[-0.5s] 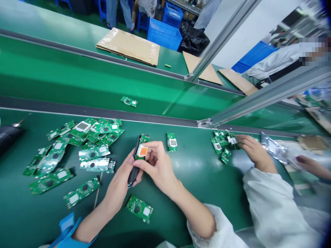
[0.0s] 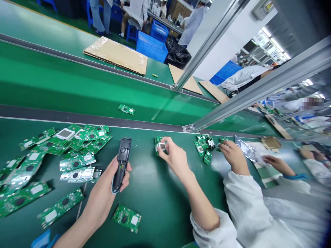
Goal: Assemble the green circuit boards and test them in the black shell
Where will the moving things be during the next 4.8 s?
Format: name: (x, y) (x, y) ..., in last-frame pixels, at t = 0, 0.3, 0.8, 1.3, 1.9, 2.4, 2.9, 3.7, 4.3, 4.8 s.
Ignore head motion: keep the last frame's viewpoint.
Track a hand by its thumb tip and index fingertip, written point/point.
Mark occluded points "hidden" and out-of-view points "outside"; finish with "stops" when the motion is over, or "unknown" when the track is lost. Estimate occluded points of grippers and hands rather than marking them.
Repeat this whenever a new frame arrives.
black plastic shell: (122, 164) (122, 164) (114, 155) (118, 161) (124, 175) (124, 178) (125, 179) (80, 179) (107, 169) (125, 163)
green circuit board: (126, 110) (126, 110) (137, 149) (132, 155) (130, 155) (130, 157) (130, 157) (162, 146) hidden hidden
stack of green circuit boards: (158, 148) (158, 148) (158, 148) (158, 148) (158, 148) (158, 148) (158, 148) (158, 148) (144, 155) (219, 143)
green circuit board: (61, 208) (61, 208) (61, 208) (61, 208) (61, 208) (61, 208) (61, 208) hidden hidden (139, 166)
left hand: (120, 157)/(130, 165) (121, 157)/(130, 168) (129, 163)/(124, 157) (122, 158)/(124, 164) (128, 161)/(133, 173) (126, 164)/(132, 176) (127, 164)/(133, 174) (96, 188)/(85, 165) unknown
right hand: (160, 148)/(163, 144) (146, 121)/(147, 113) (140, 138)/(144, 144) (134, 165)/(137, 155) (134, 164)/(133, 154) (132, 167)/(131, 155) (131, 167)/(130, 155) (163, 145)/(165, 142) (138, 162)/(144, 147) (222, 132)/(225, 132)

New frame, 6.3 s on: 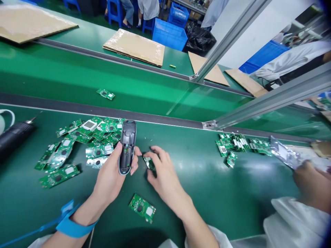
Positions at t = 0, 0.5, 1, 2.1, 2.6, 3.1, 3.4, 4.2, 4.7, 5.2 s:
black plastic shell: (127, 146) (136, 151) (143, 166) (143, 171) (144, 174) (144, 174) (151, 154) (131, 152) stops
green circuit board: (148, 162) (166, 151) (153, 151) (152, 152) (154, 152) (154, 153) (160, 152) (167, 147) stops
green circuit board: (105, 94) (105, 94) (105, 94) (105, 94) (105, 94) (105, 94) (105, 94) (168, 110) (153, 166) (150, 157)
left hand: (122, 142)/(136, 147) (131, 147)/(146, 157) (143, 153)/(153, 167) (146, 156)/(152, 166) (148, 157)/(154, 166) (147, 158)/(158, 163) (149, 160)/(151, 147) (139, 150)/(142, 154) (147, 157)/(143, 156) (147, 156)/(141, 151)
right hand: (151, 170)/(143, 158) (170, 146)/(168, 138) (154, 160)/(153, 149) (153, 160)/(151, 148) (154, 162)/(152, 149) (155, 162)/(152, 150) (156, 157)/(162, 151) (173, 111)/(170, 112) (158, 153)/(157, 151) (145, 165)/(149, 155)

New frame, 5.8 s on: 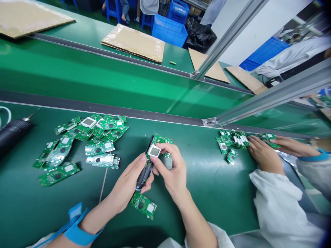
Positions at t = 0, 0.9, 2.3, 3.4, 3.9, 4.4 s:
black plastic shell: (145, 169) (145, 169) (114, 147) (100, 142) (134, 153) (144, 167)
green circuit board: (155, 149) (154, 150) (173, 147) stops
green circuit board: (100, 148) (100, 148) hidden hidden (150, 158) (154, 153)
left hand: (149, 153)/(155, 169) (149, 154)/(153, 168) (121, 157)/(115, 140) (104, 148)/(102, 133) (149, 158)/(141, 159) (144, 152)/(154, 173)
right hand: (154, 157)/(155, 148) (154, 157)/(154, 148) (169, 146)/(175, 146) (141, 164)/(139, 156) (143, 168)/(145, 154) (151, 159)/(152, 151)

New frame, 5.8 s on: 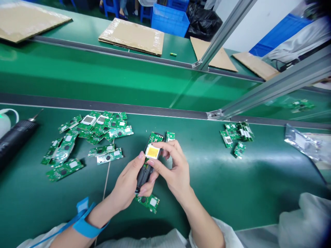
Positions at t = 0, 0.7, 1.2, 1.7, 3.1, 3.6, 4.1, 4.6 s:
black plastic shell: (144, 171) (112, 136) (115, 125) hidden (144, 163) (143, 163) (143, 166) (144, 168)
green circuit board: (154, 149) (174, 140) (171, 141) (170, 138) stops
green circuit board: hidden hidden hidden (141, 140) (154, 146) (153, 147) stops
left hand: (148, 151)/(154, 172) (123, 143)/(124, 143) (115, 136)/(113, 121) unknown
right hand: (150, 159)/(152, 146) (171, 143)/(175, 140) (171, 142)/(173, 135) (147, 157)/(152, 140) (154, 153)/(153, 145) (152, 155)/(152, 146) (152, 154)/(152, 144) (152, 156)/(150, 145)

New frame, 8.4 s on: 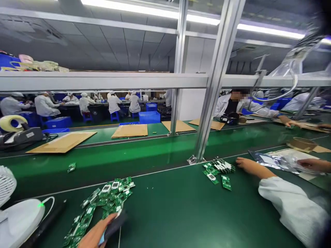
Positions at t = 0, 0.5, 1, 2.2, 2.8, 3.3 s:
black plastic shell: hidden (148, 184) (157, 201) (159, 201) (158, 202) (156, 191)
green circuit board: hidden (161, 184) (161, 186) (161, 185) (161, 186) (175, 177)

